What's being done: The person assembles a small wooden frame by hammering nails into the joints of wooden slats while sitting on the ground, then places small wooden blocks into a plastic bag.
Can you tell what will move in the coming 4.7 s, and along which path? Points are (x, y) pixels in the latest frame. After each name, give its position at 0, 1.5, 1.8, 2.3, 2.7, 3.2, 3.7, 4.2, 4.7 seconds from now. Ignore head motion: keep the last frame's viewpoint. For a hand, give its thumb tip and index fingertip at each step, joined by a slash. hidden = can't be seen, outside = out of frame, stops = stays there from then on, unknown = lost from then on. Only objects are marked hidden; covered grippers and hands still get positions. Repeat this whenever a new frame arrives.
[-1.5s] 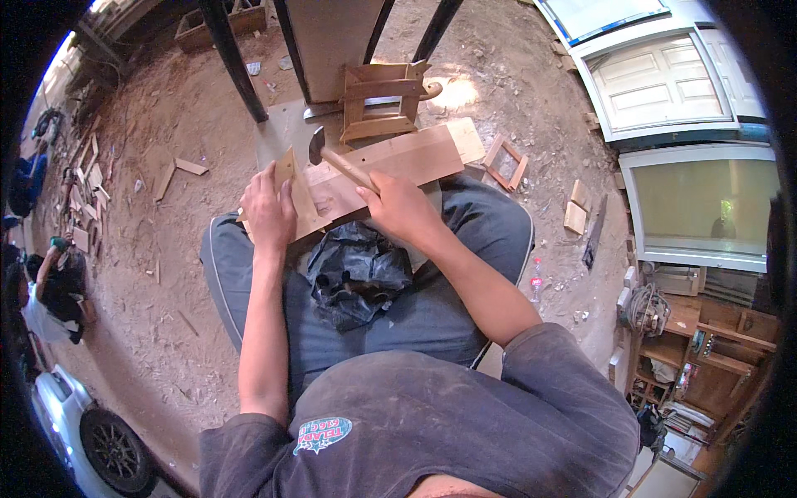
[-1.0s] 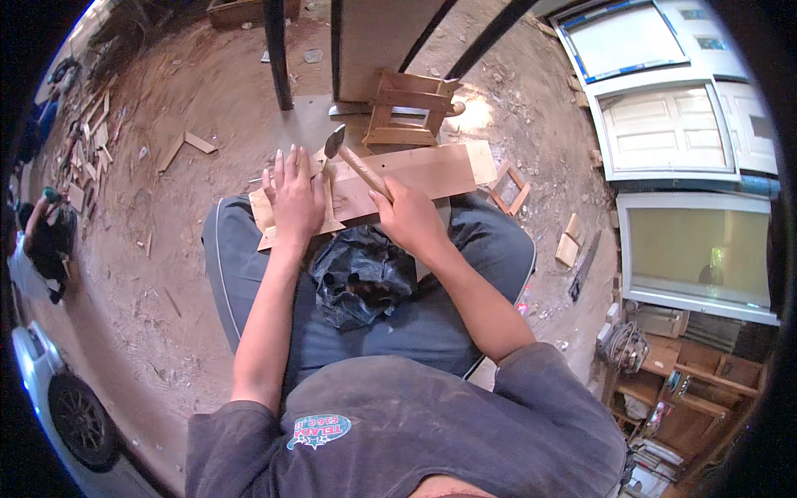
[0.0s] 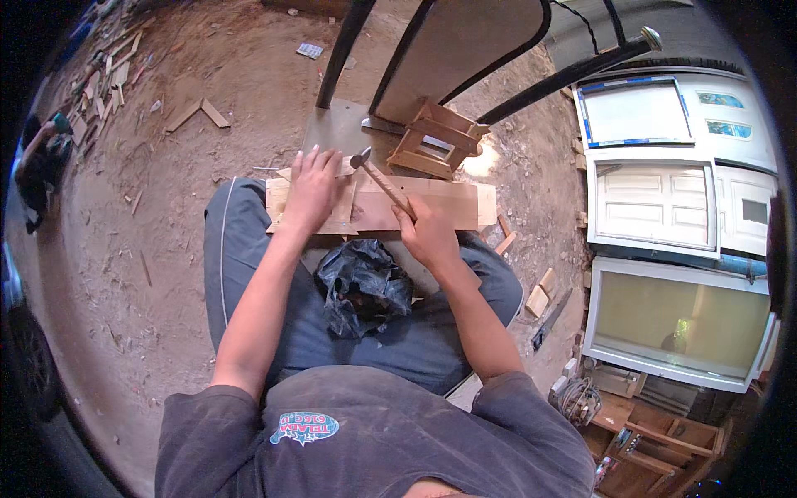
left hand: (340, 177)/(339, 152) (374, 199)/(332, 156) stops

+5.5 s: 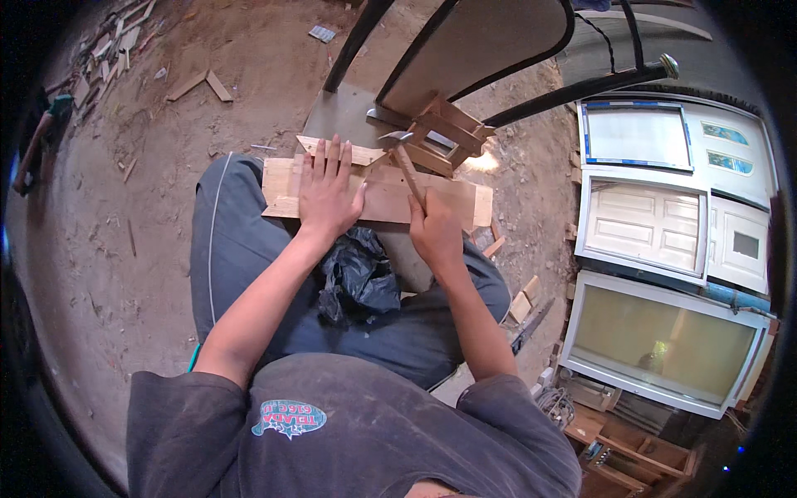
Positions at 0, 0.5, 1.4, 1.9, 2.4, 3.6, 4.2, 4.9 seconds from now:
wooden-handled hammer: (412, 178) (400, 178) (397, 177) (407, 179) (403, 179) (409, 178) (456, 175) (486, 186)
three-sided frame of pale wooden slats: (330, 172) (324, 168) (327, 168) (330, 169) (328, 168) (331, 170) (325, 164) (299, 113)
left hand: (363, 185)/(346, 141) (358, 176)/(340, 137) (359, 181)/(356, 145) (356, 180)/(355, 144) (359, 183)/(356, 145) (356, 184)/(353, 148) (355, 179)/(349, 138) (309, 92)/(307, 76)
right hand: (412, 199)/(423, 205) (398, 197)/(410, 203) (395, 197)/(406, 202) (403, 199)/(413, 205) (403, 200)/(414, 205) (405, 197)/(413, 205) (437, 180)/(443, 188) (453, 170)/(448, 178)

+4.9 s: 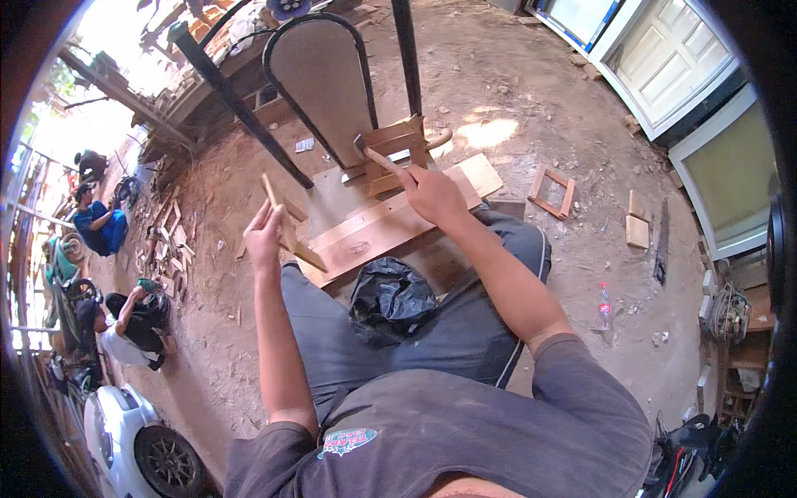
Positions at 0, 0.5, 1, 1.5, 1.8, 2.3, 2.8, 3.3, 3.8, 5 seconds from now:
wooden-handled hammer: (396, 171) (381, 226) (365, 247) (365, 247) (365, 247) (365, 247) (365, 247) (365, 247) (396, 225) (387, 262)
three-sided frame of pale wooden slats: (284, 222) (278, 271) (319, 294) (330, 248) (316, 249) (321, 248) (326, 248) (333, 246) (330, 244) (354, 226)
left hand: (275, 208)/(273, 198) (244, 267)/(266, 243) (293, 277)/(317, 269) (289, 272)/(329, 287) (273, 272)/(311, 283) (275, 275)/(318, 288) (267, 283)/(314, 264) (298, 264)/(319, 264) (300, 254)/(316, 258) (337, 202)/(338, 210)
right hand: (399, 175)/(412, 182) (390, 230)/(393, 219) (343, 279)/(336, 282) (358, 244)/(353, 248) (352, 257)/(349, 259) (357, 252)/(353, 254) (362, 245)/(360, 251) (368, 240)/(365, 251) (441, 219)/(448, 202) (432, 292)/(440, 291)

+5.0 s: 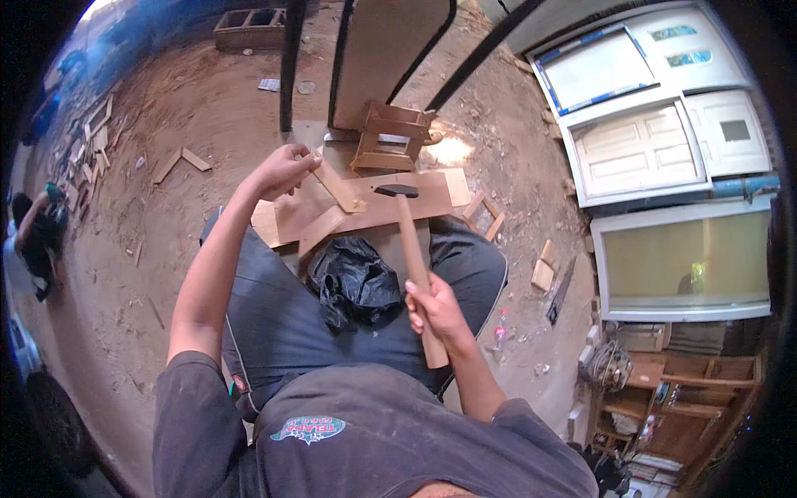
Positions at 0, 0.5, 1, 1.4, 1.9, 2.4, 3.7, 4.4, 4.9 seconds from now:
wooden-handled hammer: (412, 249) (408, 258) (409, 259) (401, 247) (410, 241) (399, 247) (411, 240) (392, 222) (391, 209)
left hand: (321, 159)/(313, 167) (334, 193)/(321, 157) (348, 217)/(334, 173) (353, 222)/(337, 174) (355, 221)/(339, 174) unknown
right hand: (406, 284)/(410, 285) (398, 287)/(399, 291) (395, 284)/(394, 285) (399, 275)/(398, 267) (407, 271)/(407, 255) (400, 278)/(401, 262) (404, 274)/(408, 251) (417, 259)/(414, 223) (425, 256)/(422, 213)

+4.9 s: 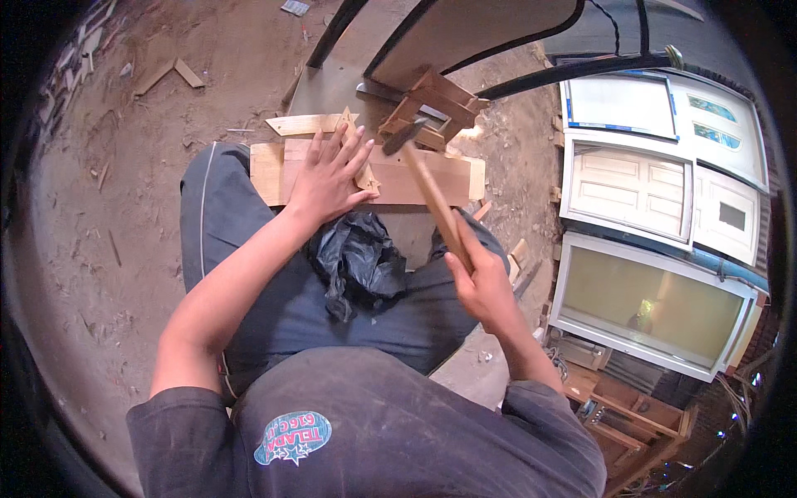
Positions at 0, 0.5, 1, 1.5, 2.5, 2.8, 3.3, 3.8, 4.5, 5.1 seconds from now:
wooden-handled hammer: (437, 207) (417, 230) (423, 224) (445, 219) (411, 237) (409, 238) (411, 238) (485, 174) (539, 181) (412, 184)
three-sided frame of pale wooden slats: (342, 151) (342, 153) (342, 152) (345, 148) (343, 156) (344, 155) (347, 152) (347, 156) (324, 156) (324, 166)
left hand: (375, 194)/(372, 141) (374, 196)/(370, 144) (371, 202)/(369, 144) (371, 208)/(370, 141) (366, 212)/(369, 145) unknown
right hand: (448, 259)/(457, 212) (435, 274)/(441, 233) (429, 272)/(443, 232) (439, 276)/(459, 235) (429, 286)/(440, 242) (429, 290)/(439, 245) (427, 287)/(440, 246) (476, 226)/(484, 207) (522, 199)/(519, 172) (429, 201)/(436, 192)

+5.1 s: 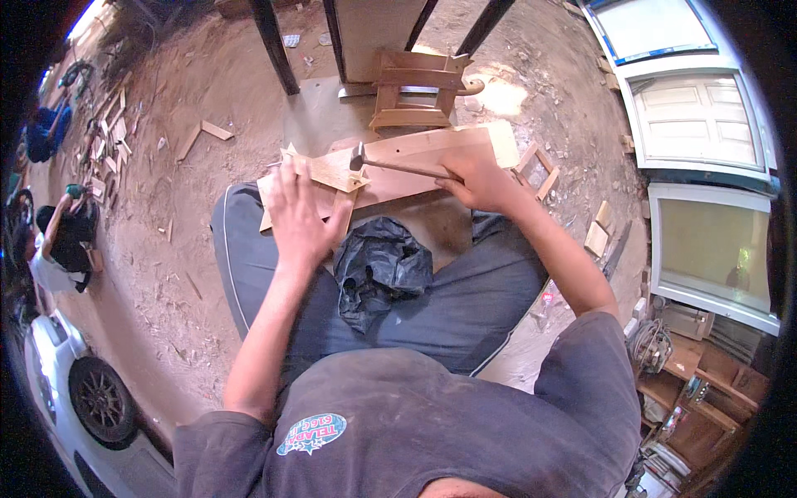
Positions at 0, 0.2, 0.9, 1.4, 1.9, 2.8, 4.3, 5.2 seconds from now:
wooden-handled hammer: (417, 169) (406, 157) (332, 176) (370, 148) (413, 177) (415, 183) (410, 149) (434, 179)
three-sided frame of pale wooden slats: (319, 179) (318, 180) (311, 179) (321, 180) (318, 179) (317, 179) (293, 188) (352, 263)
left hand: (341, 198)/(300, 165) (356, 226)/(323, 199) (348, 227)/(332, 209) (351, 210)/(328, 174) (354, 200)/(331, 162) (355, 200)/(331, 162) (270, 199)/(271, 189) (328, 262)/(344, 253)
right hand: (439, 182)/(447, 170) (420, 183)/(432, 166) (346, 194)/(350, 173) (386, 168)/(388, 148) (425, 184)/(437, 176) (428, 192)/(440, 182) (397, 158)/(407, 144) (394, 165)/(385, 178)

